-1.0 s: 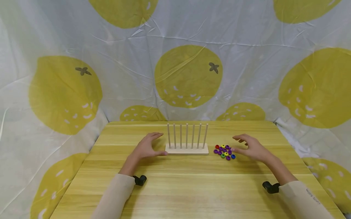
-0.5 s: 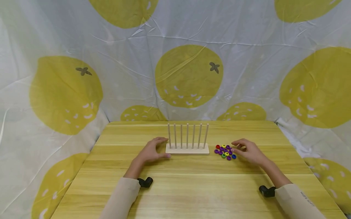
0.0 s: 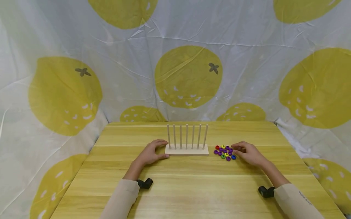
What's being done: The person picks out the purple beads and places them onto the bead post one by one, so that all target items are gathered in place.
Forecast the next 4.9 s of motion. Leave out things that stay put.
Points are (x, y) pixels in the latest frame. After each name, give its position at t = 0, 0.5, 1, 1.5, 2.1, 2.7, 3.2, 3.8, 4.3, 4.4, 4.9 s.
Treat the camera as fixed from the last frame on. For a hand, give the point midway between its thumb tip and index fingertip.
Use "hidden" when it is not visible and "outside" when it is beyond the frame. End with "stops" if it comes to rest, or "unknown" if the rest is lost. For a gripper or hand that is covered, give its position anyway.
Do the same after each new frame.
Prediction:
purple bead: (231, 150) (231, 150) (231, 150) (232, 147) (229, 135) (218, 126) (205, 122) (189, 120) (176, 121) (174, 121) (170, 123)
right hand: (229, 150) (228, 151) (228, 151) (229, 149) (226, 137) (215, 128) (202, 124) (185, 122) (172, 123) (170, 123) (166, 125)

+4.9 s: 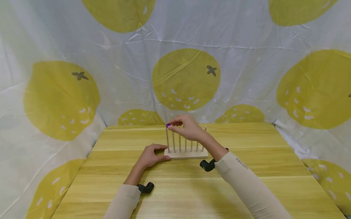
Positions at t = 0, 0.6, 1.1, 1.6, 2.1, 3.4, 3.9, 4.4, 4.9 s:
purple bead: (168, 125) (166, 126) (169, 151) stops
right hand: (164, 128) (163, 129) (162, 129) (164, 128) (176, 126) (224, 140) (227, 149) (227, 154) (226, 156)

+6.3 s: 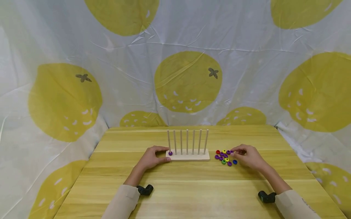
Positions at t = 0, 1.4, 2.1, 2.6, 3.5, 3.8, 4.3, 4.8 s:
purple bead: (231, 152) (220, 134) (207, 129) (193, 125) (174, 126) (170, 127) (168, 129) (170, 152)
right hand: (229, 154) (217, 136) (204, 131) (190, 128) (170, 128) (166, 129) stops

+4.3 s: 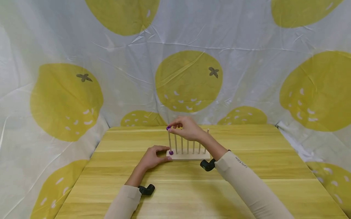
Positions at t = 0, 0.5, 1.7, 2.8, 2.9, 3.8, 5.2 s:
purple bead: (168, 128) (171, 151) stops
right hand: (164, 131) (165, 130) (187, 126) (219, 137) (222, 139) (228, 150) (227, 153)

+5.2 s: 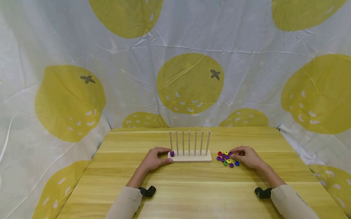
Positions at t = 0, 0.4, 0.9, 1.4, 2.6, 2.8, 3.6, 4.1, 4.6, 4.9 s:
purple bead: (230, 154) (231, 153) (231, 150) (229, 144) (207, 126) (201, 125) (178, 126) (171, 129) (170, 130) (172, 150)
right hand: (228, 155) (228, 155) (228, 152) (225, 146) (204, 129) (198, 127) (175, 129) (167, 131) stops

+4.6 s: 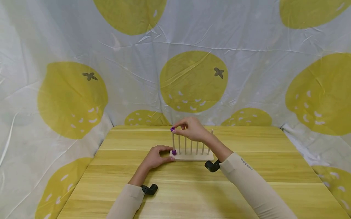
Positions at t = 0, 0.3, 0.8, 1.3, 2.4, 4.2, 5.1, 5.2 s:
purple bead: (173, 129) (174, 149) stops
purple bead: (234, 165) (234, 165) (234, 165) (234, 165) (234, 165) (234, 164) (235, 160) (235, 158)
right hand: (168, 131) (169, 131) (173, 130) (186, 127) (222, 135) (231, 165) (232, 162) (232, 160)

